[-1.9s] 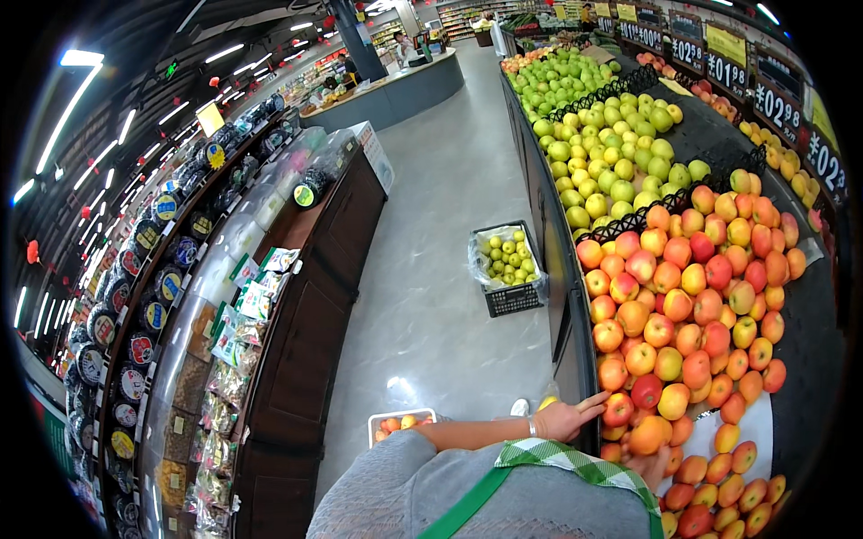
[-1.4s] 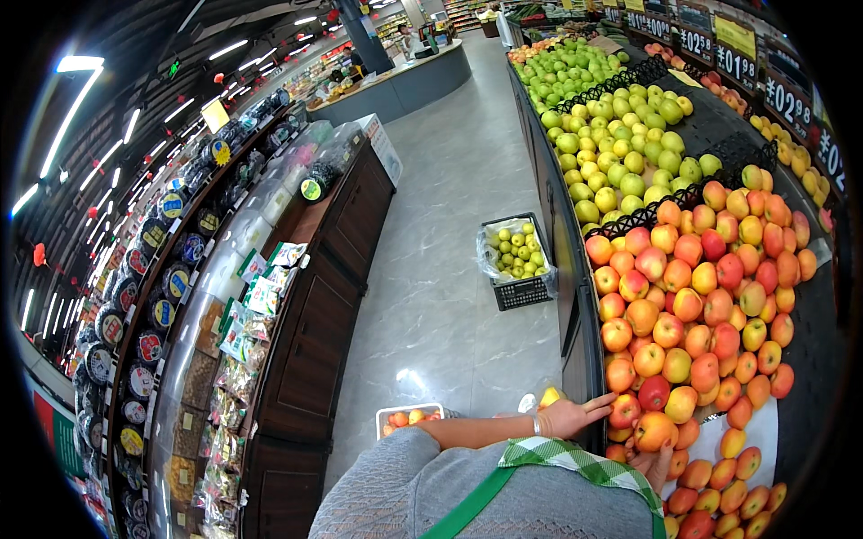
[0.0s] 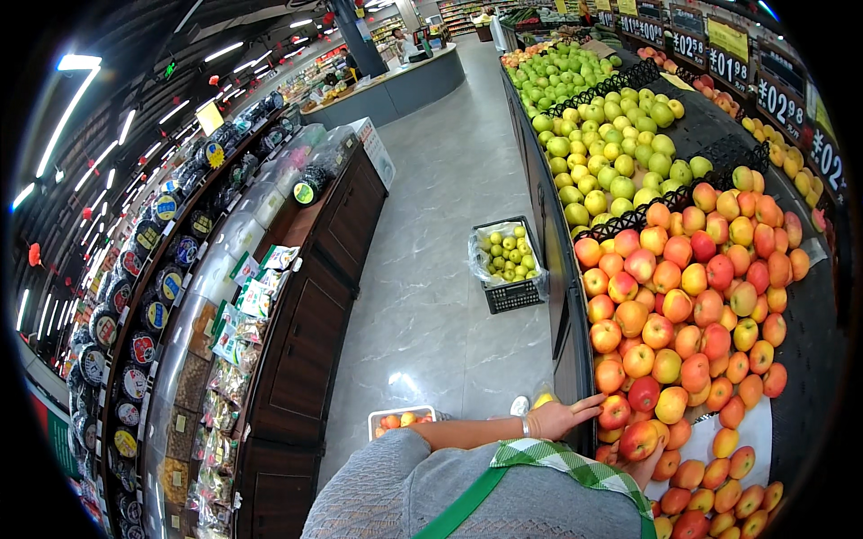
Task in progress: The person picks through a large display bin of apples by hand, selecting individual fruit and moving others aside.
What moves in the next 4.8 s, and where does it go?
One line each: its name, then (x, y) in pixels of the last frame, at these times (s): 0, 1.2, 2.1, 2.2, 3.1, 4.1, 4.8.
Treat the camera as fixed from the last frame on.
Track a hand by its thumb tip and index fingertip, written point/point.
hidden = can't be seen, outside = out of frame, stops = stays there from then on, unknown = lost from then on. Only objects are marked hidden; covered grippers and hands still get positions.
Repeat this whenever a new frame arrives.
orange-yellow apple: (639, 441) (805, 332) (792, 303) (791, 302) (789, 298) (737, 329) (737, 330)
red-orange apple: (774, 380) (774, 380) (774, 380) (774, 380) (774, 380) (774, 380) (788, 356)
right hand: (668, 436)/(630, 437) (805, 330)/(811, 329) (792, 301)/(802, 295) (790, 299)/(801, 294) (783, 294)/(797, 294) (742, 342)/(760, 321) (780, 363)/(795, 348)

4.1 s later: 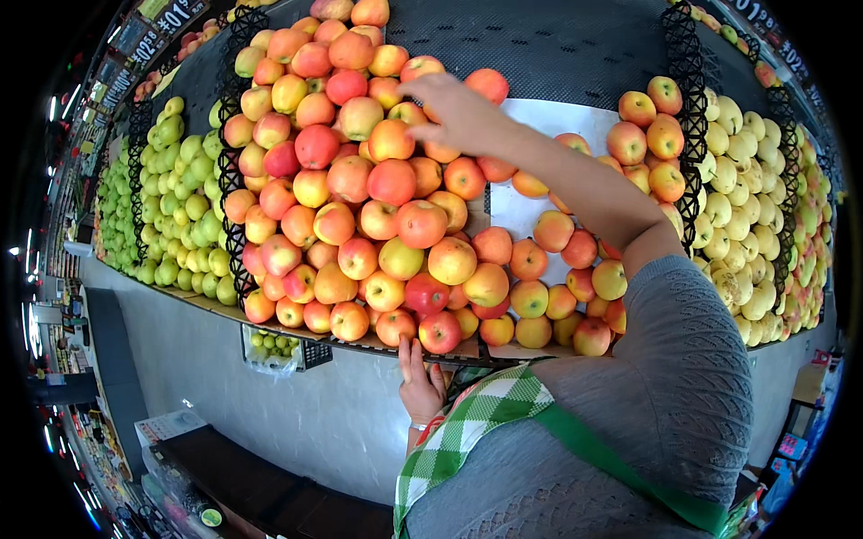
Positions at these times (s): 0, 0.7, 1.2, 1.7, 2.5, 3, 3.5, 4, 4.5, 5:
red-orange apple: (485, 88) (472, 58) (386, 86) (412, 83) (409, 90) (409, 90) (409, 90) hidden hidden hidden
orange-pink apple: (572, 146) (572, 146) (572, 146) (572, 146) (572, 146) (572, 146) (572, 146) (566, 149) (560, 152) (489, 212)
left hand: (436, 362)/(415, 340) (437, 362)/(417, 338) (441, 360)/(419, 334) (452, 351)/(426, 325) (434, 355)/(413, 333) stops
right hand: (414, 131)/(402, 95) (475, 72)/(471, 41) (403, 98)/(372, 76) (429, 85)/(407, 59) (482, 109)/(457, 72) (537, 186)/(527, 155) (537, 182)/(528, 154) (530, 149)/(533, 122) (560, 151)/(552, 115) (494, 219)/(504, 191)

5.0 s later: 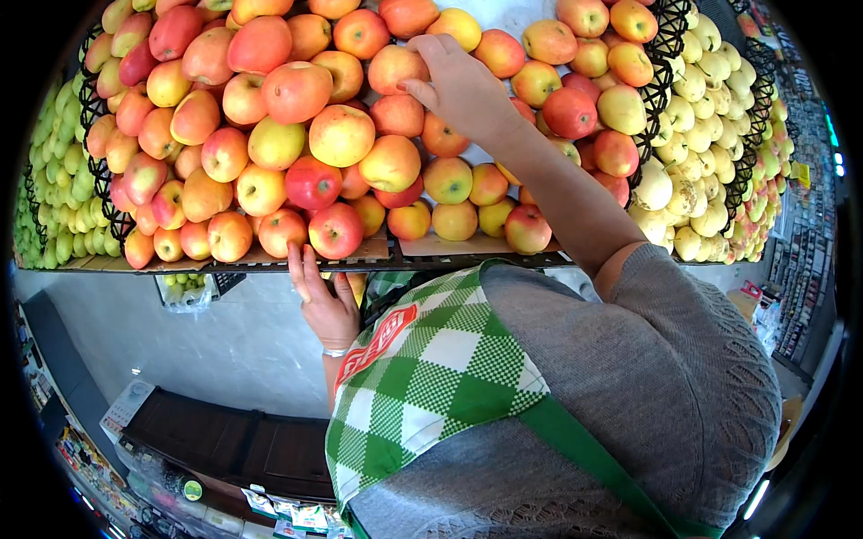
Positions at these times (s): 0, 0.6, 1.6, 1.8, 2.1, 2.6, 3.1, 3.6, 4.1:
orange-pink apple: (396, 70) (428, 80) stops
red apple: (569, 113) (566, 112) (387, 230) stops
yellow apple: (564, 152) (564, 152) (564, 152) (564, 152) (547, 161) (442, 95) (382, 78) stops
orange-yellow apple: (549, 42) (549, 42) (549, 42) (549, 42) (549, 42) (549, 42) (549, 42) (540, 45) (391, 6)
right hand: (404, 85)/(419, 50) (563, 123)/(557, 89) (408, 246)/(390, 219) (404, 248)/(385, 227) (539, 175)/(528, 139) (450, 122)/(423, 66) (424, 99)/(396, 55) (553, 44)/(528, 22) (386, 3)/outside

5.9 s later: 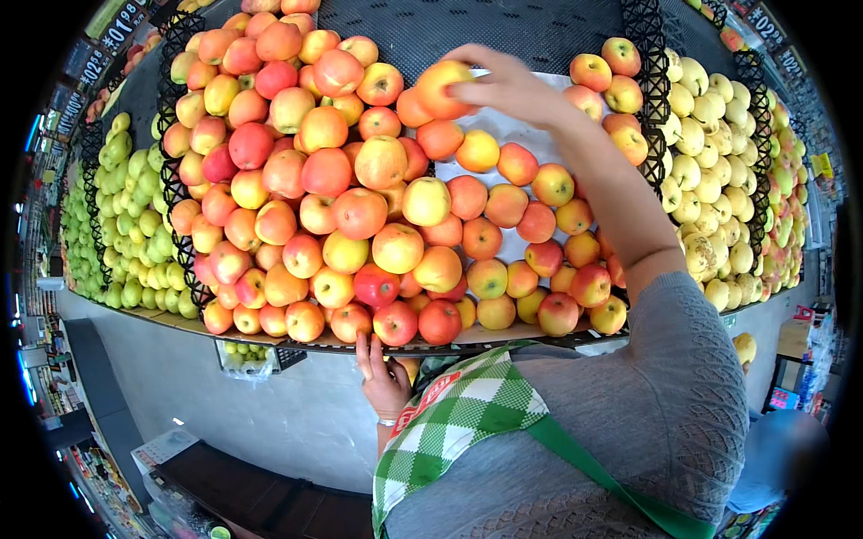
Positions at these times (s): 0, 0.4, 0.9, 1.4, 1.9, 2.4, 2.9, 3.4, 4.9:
red-orange apple: (444, 89) (369, 114) stops
pink-yellow apple: (583, 104) (583, 104) (583, 104) (566, 101) (553, 97) (490, 179) (506, 246) (466, 284) (478, 210)
left hand: (388, 362)/(375, 335) (385, 364)/(375, 339) (383, 365)/(374, 339) (375, 360)/(366, 334) (370, 342)/(358, 314) (372, 338)/(361, 310) (352, 343)/(341, 317) (318, 352)/(324, 330) (341, 338)/(341, 328)
right hand: (453, 88)/(448, 64) (376, 127)/(386, 96) (470, 110)/(479, 70) (569, 108)/(573, 93) (543, 115)/(548, 88) (508, 182)/(501, 161) (510, 262)/(512, 223) (449, 309)/(485, 263) (475, 230)/(494, 183)

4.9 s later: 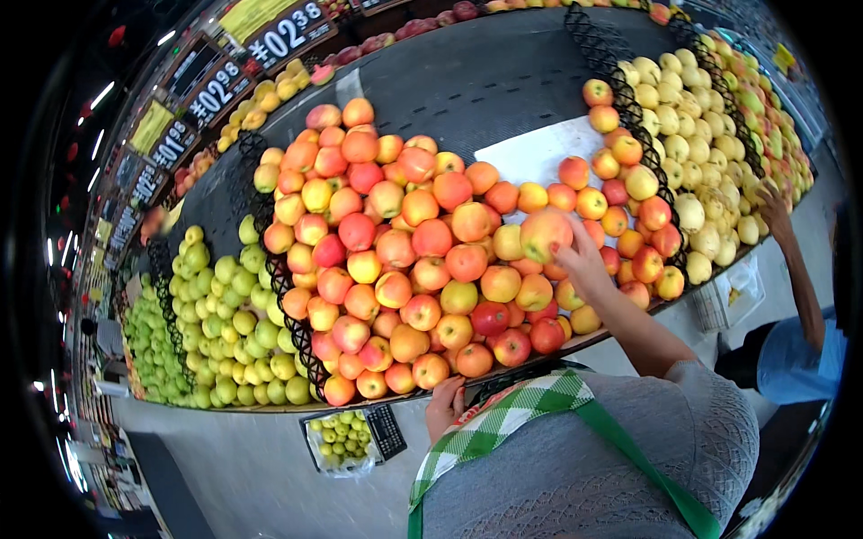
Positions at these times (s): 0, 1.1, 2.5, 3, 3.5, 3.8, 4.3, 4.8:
pink-yellow apple: (546, 234) (381, 124) (322, 134) (333, 128) stops
blemished red apple: (597, 93) (597, 93) (597, 93) (597, 93) (550, 86) (516, 100) (497, 119) (495, 121)
right hand: (551, 247)/(549, 214) (392, 135)/(382, 106) (323, 144)/(316, 124) (519, 82)/(524, 60) (555, 86)/(558, 75) (535, 89)/(501, 96) (524, 104)/(487, 117) (518, 111)/(480, 119)

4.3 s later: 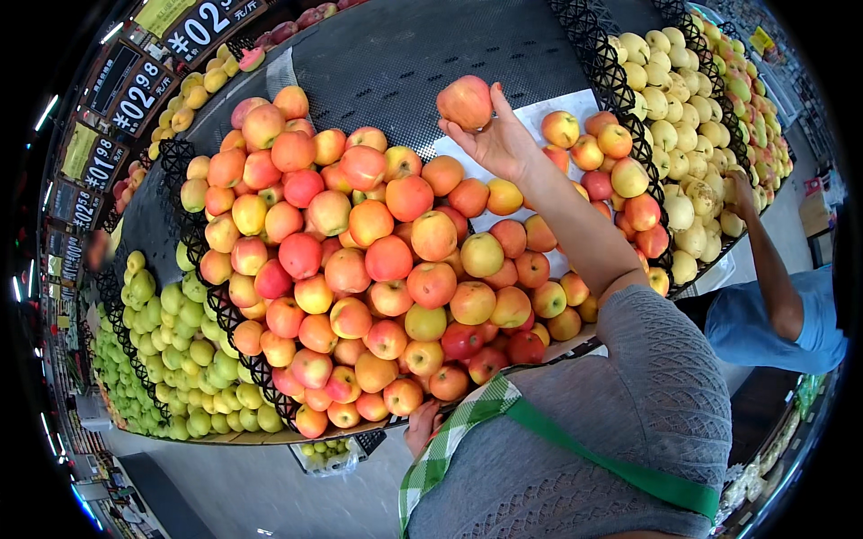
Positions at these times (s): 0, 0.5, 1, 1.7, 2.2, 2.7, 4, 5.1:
blemished red apple: (465, 104) (463, 106) (547, 55) (323, 110) (325, 109) (335, 105) (358, 108) (350, 115)
red-yellow apple: (561, 129) (561, 129) (561, 129) (561, 129) (561, 129) (561, 129) (561, 129) (485, 114)
right hand: (498, 84)/(451, 99) (490, 91)/(443, 102) (575, 54)/(523, 41) (328, 115)/(320, 85) (329, 119)/(320, 87) (334, 121)/(333, 76) (364, 121)/(363, 78) (490, 100)/(484, 94)

